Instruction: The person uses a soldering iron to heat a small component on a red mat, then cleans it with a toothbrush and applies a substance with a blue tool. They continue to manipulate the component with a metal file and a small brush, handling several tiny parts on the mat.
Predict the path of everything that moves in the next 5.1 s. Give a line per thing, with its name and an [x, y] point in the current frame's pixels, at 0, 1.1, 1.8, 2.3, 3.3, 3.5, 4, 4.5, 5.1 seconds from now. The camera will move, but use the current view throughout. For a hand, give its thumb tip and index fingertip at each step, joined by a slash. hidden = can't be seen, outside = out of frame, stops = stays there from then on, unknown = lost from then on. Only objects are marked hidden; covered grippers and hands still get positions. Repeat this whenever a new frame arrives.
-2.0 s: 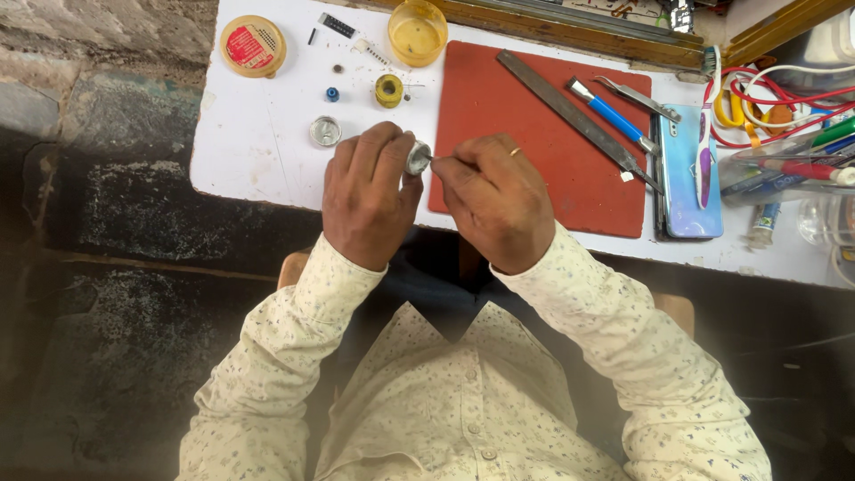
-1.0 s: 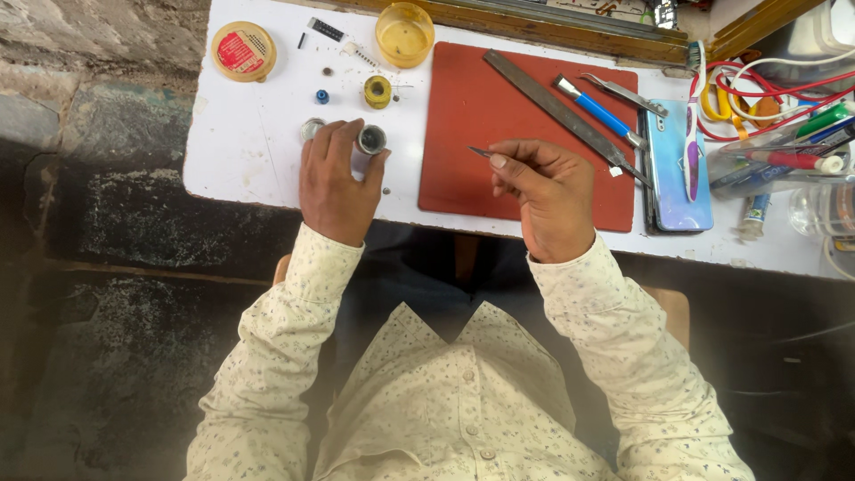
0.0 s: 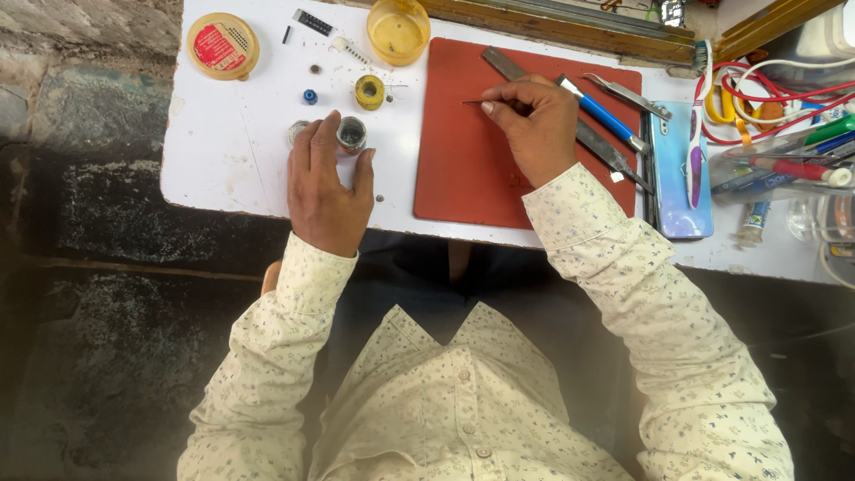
scalpel blade: [477, 102] [579, 190] [545, 198] stops
left hand: [367, 155]/[333, 115] [430, 192]/[430, 170] [505, 215]/[520, 186] stops
right hand: [483, 103]/[482, 92] [584, 199]/[592, 188] [553, 208]/[557, 200] stops

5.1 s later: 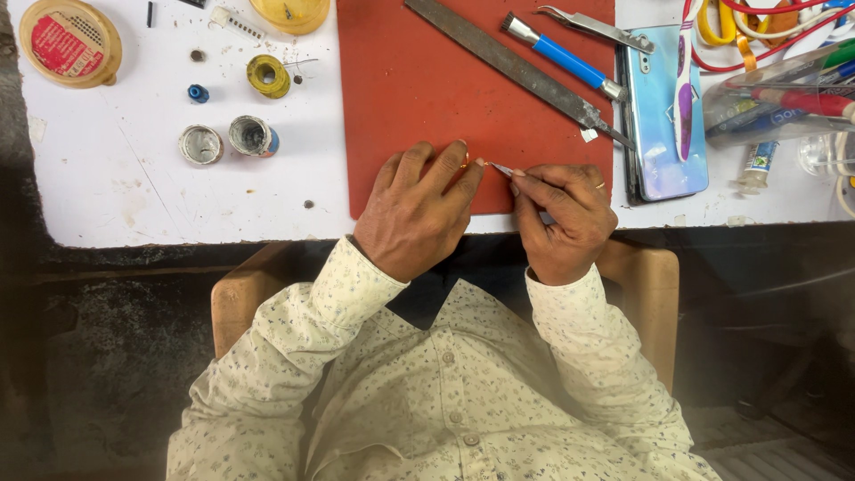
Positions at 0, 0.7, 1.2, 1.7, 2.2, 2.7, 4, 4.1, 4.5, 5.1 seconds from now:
scalpel blade: [505, 170] [424, 82] [406, 63] [411, 71] [538, 143] [507, 170] [649, 143] [643, 140] [520, 75] [438, 71]
left hand: [460, 199]/[473, 161] [462, 200]/[472, 164] [467, 196]/[469, 159] [468, 196]/[470, 160] [469, 196]/[471, 158] [467, 197]/[472, 157] [463, 190]/[463, 151] [463, 189]/[463, 151] [434, 187]/[446, 157] [443, 197]/[442, 192]
right hand: [518, 182]/[518, 177] [442, 81]/[442, 69] [424, 60]/[424, 54] [432, 68]/[429, 60] [556, 155]/[564, 145] [518, 179]/[522, 177] [644, 159]/[662, 149] [642, 152]/[659, 139] [528, 91]/[531, 77] [469, 68]/[476, 62]

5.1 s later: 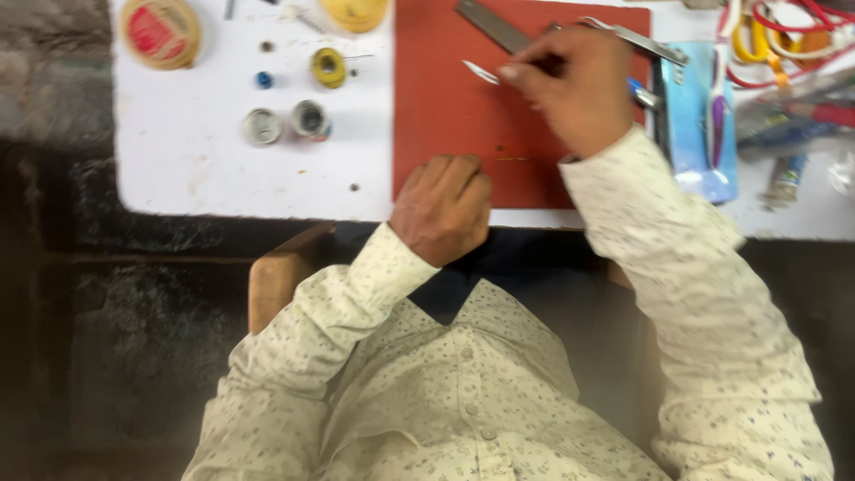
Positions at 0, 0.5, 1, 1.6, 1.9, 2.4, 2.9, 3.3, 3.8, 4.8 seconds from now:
clear strip of tiny components: [310, 20] [310, 20] [305, 18] [329, 52] [461, 155] [471, 148] [458, 145] [463, 151] [462, 144] [451, 146]
left hand: [478, 190]/[479, 185] [308, 48]/[298, 27] [308, 29]/outside [320, 68]/[309, 61] [434, 153]/[439, 144] [447, 154]/[448, 143] [440, 143]/[434, 121] [439, 142]/[439, 126] [445, 159]/[451, 164] [440, 155]/[437, 130]
right hand: [510, 72]/[517, 67] [671, 223]/[667, 218] [646, 254]/[646, 243] [623, 255]/[620, 242] [519, 209]/[526, 169] [487, 166]/[496, 158] [479, 177]/[493, 155] [479, 167]/[483, 151] [470, 145]/[470, 130] [470, 152]/[459, 136]

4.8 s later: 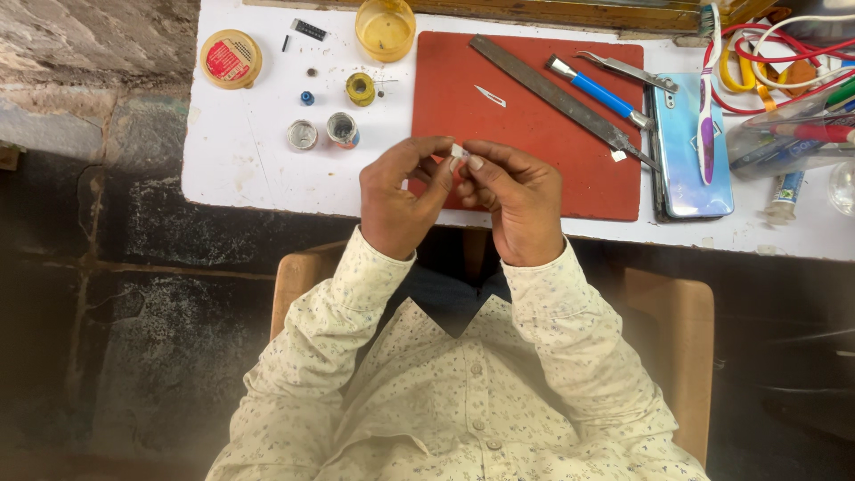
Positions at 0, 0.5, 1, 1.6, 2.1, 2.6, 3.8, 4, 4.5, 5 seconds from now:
clear strip of tiny components: [461, 155] [462, 156] [460, 164] [466, 171] [466, 171] [466, 172] [470, 173] [472, 174] [478, 168] [471, 186]
left hand: [450, 160]/[448, 139] [444, 157]/[443, 146] [442, 167]/[448, 153] [441, 176]/[447, 165] [444, 176]/[443, 170] [447, 177]/[443, 171] [452, 181]/[445, 176] [449, 176]/[448, 172] [464, 177]/[454, 174] [464, 184]/[461, 186]
right hand: [478, 160]/[468, 147] [479, 158]/[462, 161] [473, 161]/[460, 163] [482, 153]/[466, 169] [479, 154]/[468, 174] [477, 155]/[469, 175] [482, 159]/[472, 175] [485, 160]/[475, 175] [479, 160]/[473, 177] [490, 176]/[485, 175]

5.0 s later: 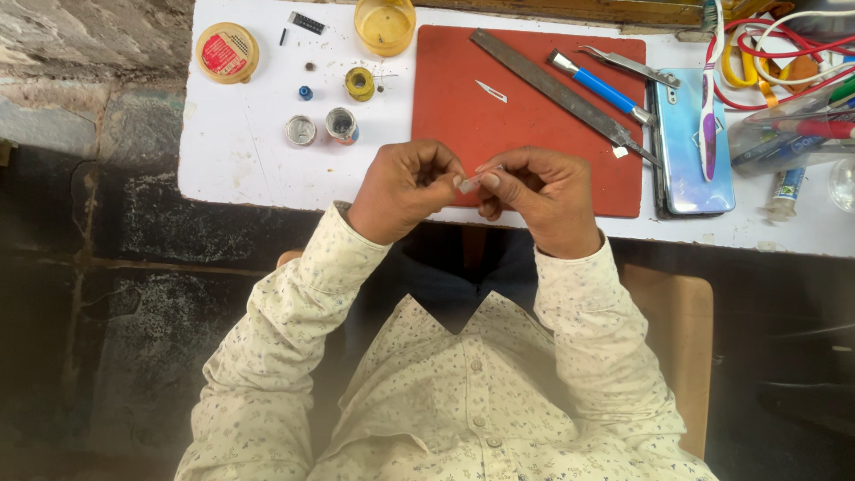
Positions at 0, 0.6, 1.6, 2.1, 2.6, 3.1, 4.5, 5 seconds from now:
clear strip of tiny components: [472, 183] [487, 170] [472, 172] [467, 164] [470, 152] [471, 139] [457, 143] [453, 136]
left hand: [465, 181]/[461, 183] [466, 179]/[460, 179] [457, 169]/[456, 169] [451, 157]/[452, 162] [449, 150]/[458, 133] [452, 133]/[448, 134] [439, 139]/[435, 132] [448, 130]/[444, 131]
right hand: [491, 173]/[486, 172] [486, 164]/[485, 174] [490, 185]/[487, 172] [490, 181]/[485, 168] [482, 160]/[483, 148] [477, 142]/[478, 130] [468, 148]/[467, 135] [465, 137]/[464, 133]

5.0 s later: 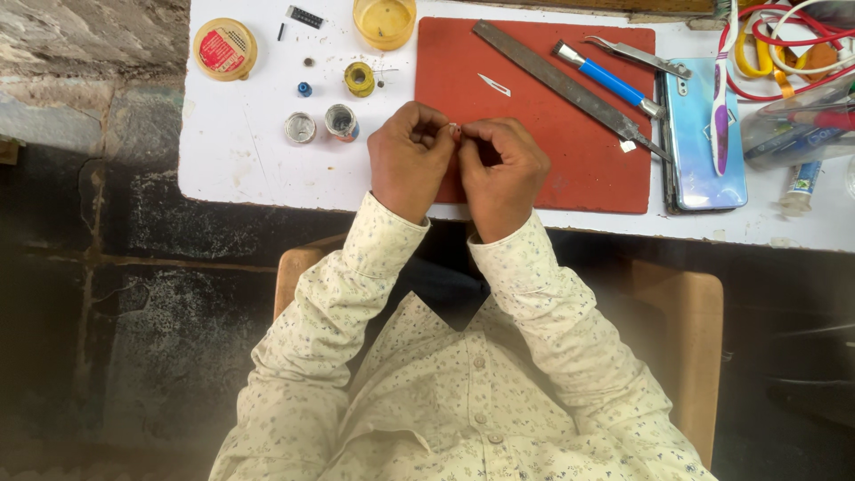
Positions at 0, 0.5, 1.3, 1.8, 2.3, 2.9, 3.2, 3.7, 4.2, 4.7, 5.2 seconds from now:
clear strip of tiny components: [456, 131] [455, 132] [455, 129] [460, 127] [474, 123] [468, 122] [468, 127] [466, 155] [437, 225] [253, 115] [262, 114]
left hand: [451, 125]/[446, 126] [450, 128]/[444, 123] [454, 123]/[447, 117] [455, 118]/[446, 113] [466, 119]/[455, 105] [450, 117]/[459, 124] [461, 129]/[461, 125] [455, 161]/[461, 145] [426, 228]/[430, 220] [239, 114]/[240, 120] [241, 109]/[239, 98]
right hand: [467, 133]/[467, 129] [464, 138]/[463, 131] [467, 137]/[465, 131] [475, 128]/[474, 123] [491, 124]/[492, 119] [489, 128]/[492, 122] [487, 132]/[490, 125] [487, 152]/[483, 144] [450, 231]/[447, 221] [434, 155]/[446, 153] [435, 150]/[446, 151]

